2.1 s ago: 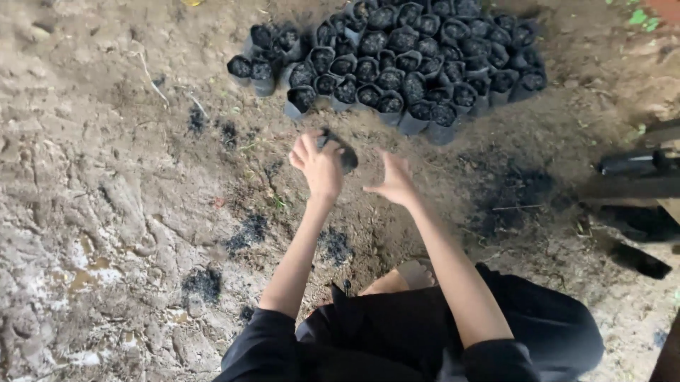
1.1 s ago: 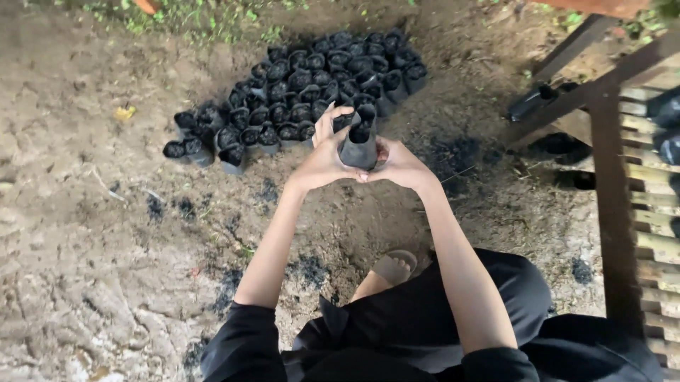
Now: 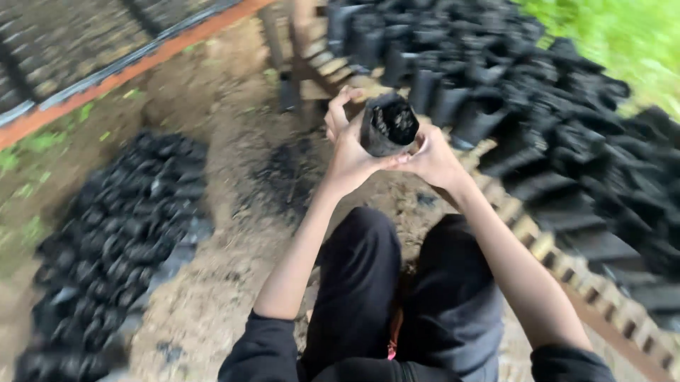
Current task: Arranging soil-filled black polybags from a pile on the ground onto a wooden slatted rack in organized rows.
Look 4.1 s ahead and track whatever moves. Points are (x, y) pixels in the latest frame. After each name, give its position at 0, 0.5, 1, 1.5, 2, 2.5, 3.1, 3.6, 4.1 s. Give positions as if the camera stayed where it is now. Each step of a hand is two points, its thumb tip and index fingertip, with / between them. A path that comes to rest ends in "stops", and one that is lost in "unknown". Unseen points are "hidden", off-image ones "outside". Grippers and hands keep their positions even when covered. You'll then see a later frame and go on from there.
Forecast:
soil-filled black polybag: (389, 124) (526, 139) (671, 193) outside outside outside outside outside outside
left hand: (412, 162)/(387, 108) (547, 176)/(531, 125) (660, 211)/(648, 169) outside outside outside outside outside outside
right hand: (378, 162)/(383, 136) (492, 178)/(511, 150) (609, 218)/outside (642, 242)/outside outside outside outside outside outside

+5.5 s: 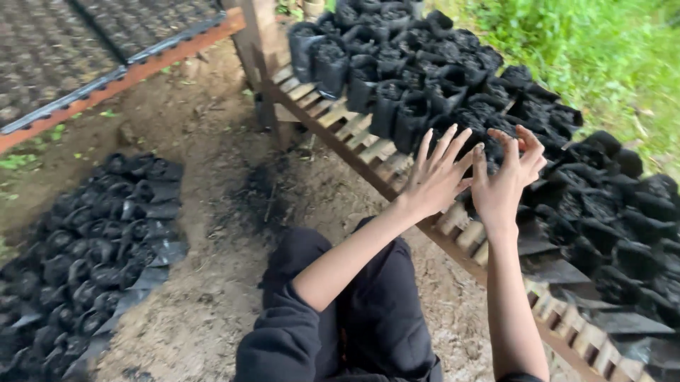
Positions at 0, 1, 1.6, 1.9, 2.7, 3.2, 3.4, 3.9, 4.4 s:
soil-filled black polybag: hidden outside outside outside outside outside (121, 360) (101, 247) (292, 165)
left hand: (475, 183)/(475, 152) (163, 354)/(137, 357) outside outside outside outside (143, 358)/(106, 363) (94, 280)/(16, 275) (308, 207)/(290, 157)
right hand: (479, 149)/(492, 135) (140, 266)/(133, 255) (142, 350)/(143, 337) (116, 366)/(114, 365) outside outside outside/(111, 357) (131, 264)/(132, 237) (280, 209)/(305, 140)

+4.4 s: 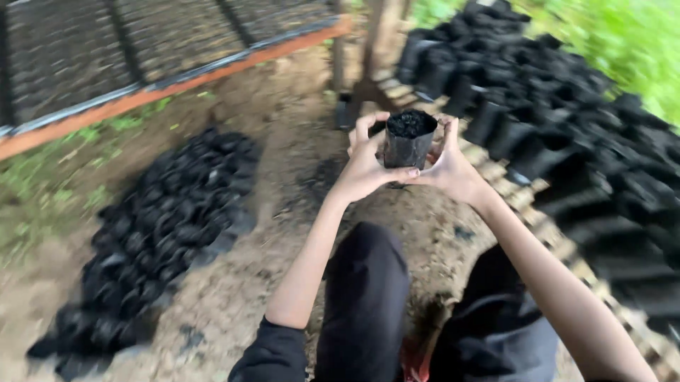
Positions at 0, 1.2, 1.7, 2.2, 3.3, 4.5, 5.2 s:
soil-filled black polybag: (409, 139) outside outside outside outside outside outside
left hand: (421, 178)/(406, 133) outside outside outside outside outside outside
right hand: (390, 178)/(422, 119) outside outside outside outside outside outside

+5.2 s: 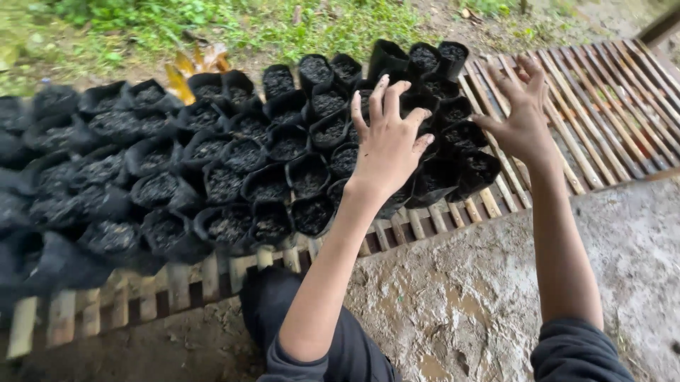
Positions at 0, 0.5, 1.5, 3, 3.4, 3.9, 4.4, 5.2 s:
left hand: (429, 140)/(426, 116) (280, 165)/(274, 149) outside outside outside outside outside outside
right hand: (471, 118)/(488, 64) (373, 94)/(394, 18) outside outside outside outside outside (1, 332)/outside

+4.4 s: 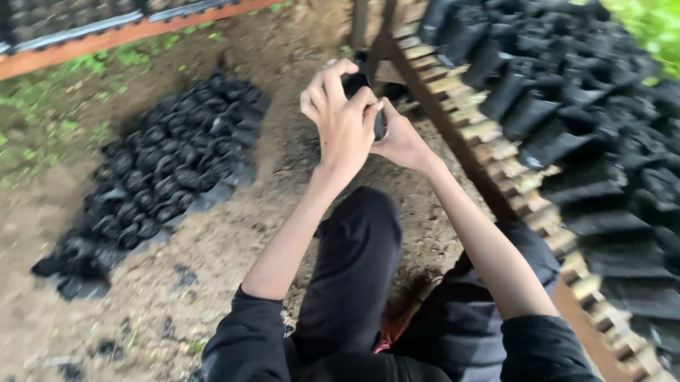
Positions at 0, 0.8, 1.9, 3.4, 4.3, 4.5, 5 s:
soil-filled black polybag: (363, 104) outside outside outside outside outside outside
left hand: (370, 103)/(369, 109) outside outside outside outside outside outside
right hand: (359, 143)/(370, 119) (634, 146)/(672, 134) outside outside outside outside outside

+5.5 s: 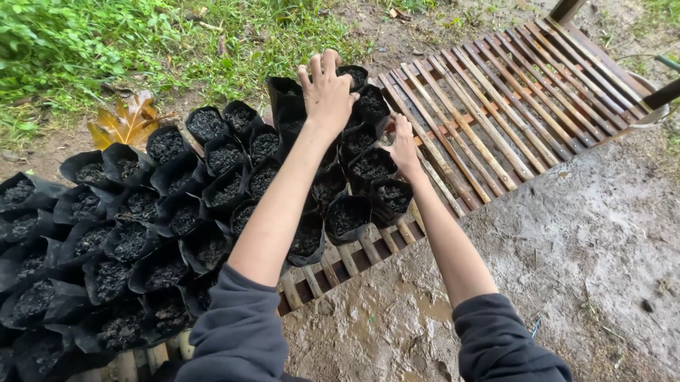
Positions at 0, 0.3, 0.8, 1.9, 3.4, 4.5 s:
left hand: (358, 98)/(347, 92) (357, 95)/(349, 92) (343, 84)/(331, 75) (282, 113)/(284, 109) (322, 126)/(327, 123) (351, 100)/(348, 97)
right hand: (369, 140)/(384, 120) (368, 139)/(388, 112) (370, 140)/(383, 122) (374, 135)/(392, 111) (372, 144)/(395, 109) (365, 142)/(382, 128)

